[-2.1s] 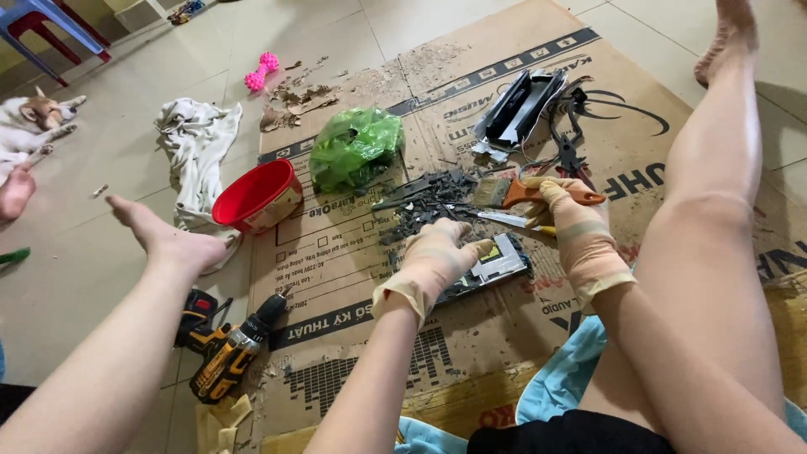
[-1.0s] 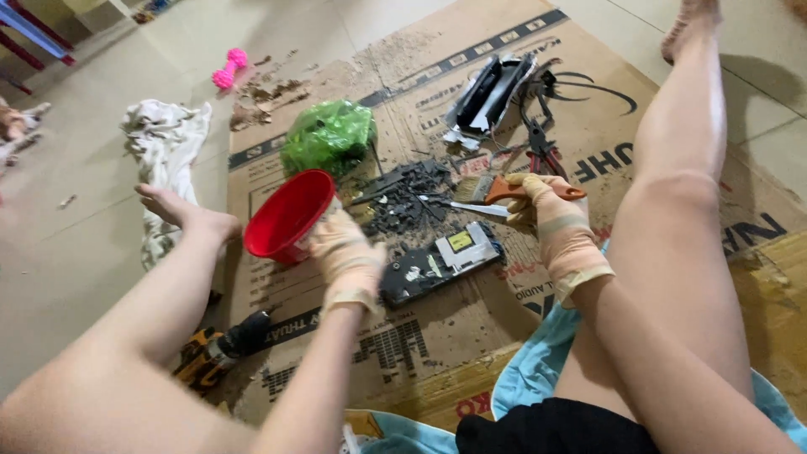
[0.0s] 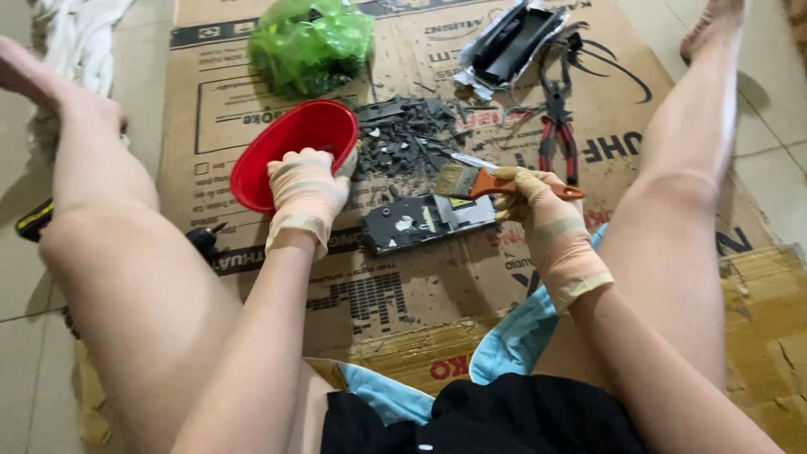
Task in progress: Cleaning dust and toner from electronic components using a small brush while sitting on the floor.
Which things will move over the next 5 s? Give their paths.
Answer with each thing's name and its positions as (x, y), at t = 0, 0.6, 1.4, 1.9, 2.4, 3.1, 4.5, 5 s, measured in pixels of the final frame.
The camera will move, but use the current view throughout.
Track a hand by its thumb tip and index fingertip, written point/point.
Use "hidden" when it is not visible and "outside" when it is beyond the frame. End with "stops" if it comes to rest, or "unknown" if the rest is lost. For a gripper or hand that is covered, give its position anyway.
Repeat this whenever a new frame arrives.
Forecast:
red plastic tub: (295, 149) (285, 163) stops
orange-handled paintbrush: (492, 184) (476, 183) (455, 199) (461, 168) (473, 222) (475, 222) (524, 192) (501, 208)
black and orange cordless drill: (90, 243) (73, 230) (13, 297) outside stops
crumpled pale yellow glove: (92, 354) (92, 354) (49, 407) (42, 418) (31, 435) stops
left hand: (345, 177)/(330, 170) (157, 287)/(121, 264) (3, 370)/(38, 319) (97, 181)/(99, 154) (413, 252)/(383, 191) (402, 244)/(387, 194) (408, 239)/(388, 193) (393, 233)/(377, 198)
right hand: (516, 174)/(507, 172) (512, 178)/(496, 168) (495, 186)/(477, 183) (497, 162)/(488, 160) (512, 213)/(519, 201) (474, 197)/(479, 192) (512, 187)/(513, 172) (528, 195)/(525, 195)

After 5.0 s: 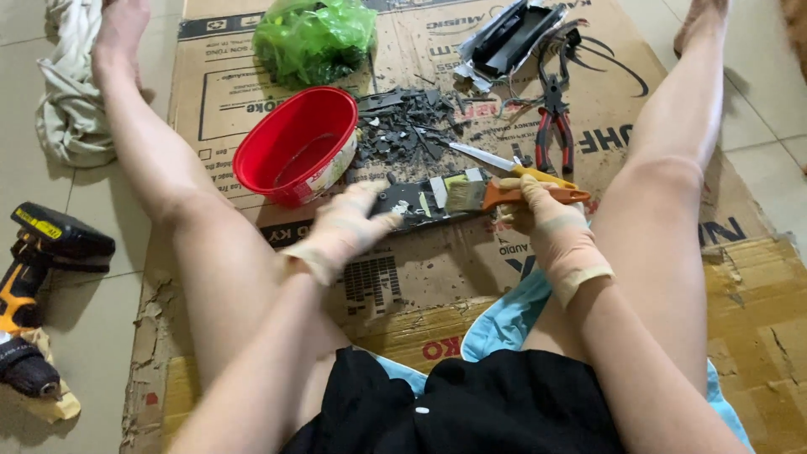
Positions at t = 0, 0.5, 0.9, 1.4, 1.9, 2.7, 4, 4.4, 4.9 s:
orange-handled paintbrush: (504, 194) (472, 213) (472, 213) (472, 213) (472, 213) (472, 213) (472, 213) (472, 213) (437, 182)
black and silver electronic component: (425, 202) (387, 224) (387, 224) (387, 224) (387, 224) (387, 224) (387, 224) (387, 224) (409, 205)
left hand: (397, 218)/(383, 185) (308, 190)/(309, 180) (285, 171)/(287, 159) (301, 162)/(305, 151) (274, 162)/(283, 149) (339, 177)/(346, 169) (348, 153)/(355, 148) (345, 199)/(331, 185) (390, 235)/(350, 186)
right hand: (532, 183)/(529, 184) (379, 254)/(370, 258) (310, 349)/(287, 352) (221, 336)/(221, 330) (403, 305)/(414, 303) outside (632, 146)/(680, 166) (489, 193)/(512, 187) (432, 188)/(440, 202)

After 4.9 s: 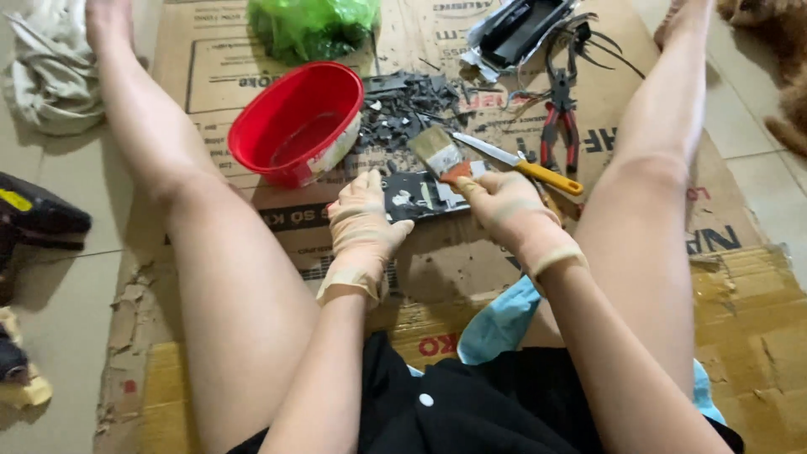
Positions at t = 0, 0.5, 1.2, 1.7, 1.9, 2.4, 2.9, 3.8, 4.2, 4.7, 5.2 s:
orange-handled paintbrush: (460, 175) (427, 206) (428, 209) (428, 205) (460, 192) (461, 190) (444, 201) (473, 171) (475, 181) (464, 194) (488, 183)
black and silver electronic component: (424, 194) (443, 189) (433, 194) (431, 191) (424, 189) stops
right hand: (462, 182)/(465, 195) (436, 223)/(435, 213) (438, 225)/(436, 219) (443, 228)/(441, 213) (472, 214)/(469, 199) (472, 213)/(469, 202) (467, 213)/(470, 206) (507, 179)/(518, 170) (537, 164)/(537, 177) (517, 173)/(514, 178) (546, 167)/(540, 174)

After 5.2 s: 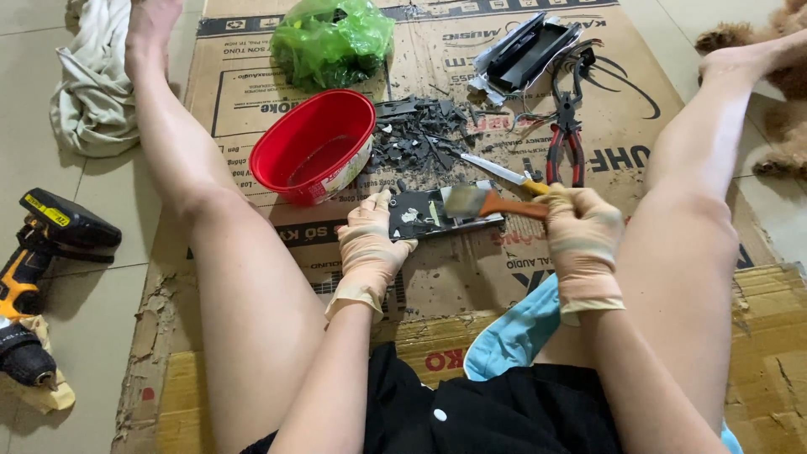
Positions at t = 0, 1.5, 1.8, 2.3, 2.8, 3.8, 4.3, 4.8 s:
orange-handled paintbrush: (497, 204) (527, 195) (474, 209) (498, 202) (482, 210) (490, 212) (478, 223) (481, 220)
right hand: (553, 188)/(548, 194) (589, 187)/(575, 196) (533, 194)/(526, 203) (562, 193)/(553, 202) (546, 196)/(537, 203) (556, 187)/(545, 195) (543, 201)/(532, 208) (551, 202)/(541, 210)

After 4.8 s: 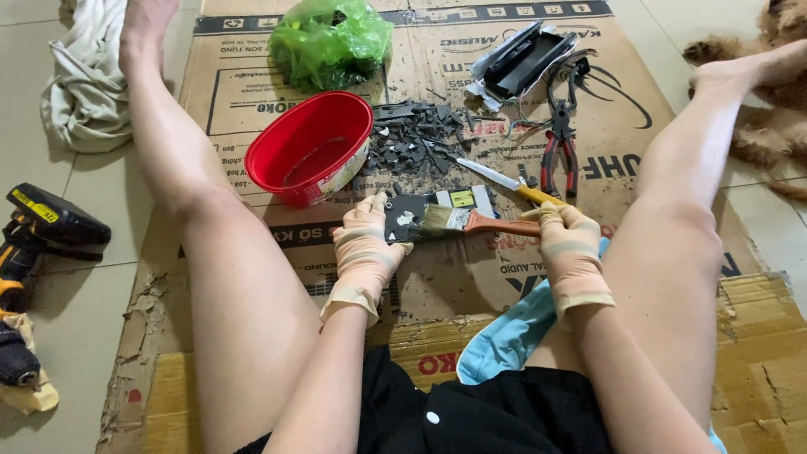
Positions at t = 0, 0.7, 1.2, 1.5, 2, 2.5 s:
right hand: (546, 207)/(536, 214) (472, 215)/(481, 212) (468, 208)/(471, 206) (475, 207)/(480, 210) stops

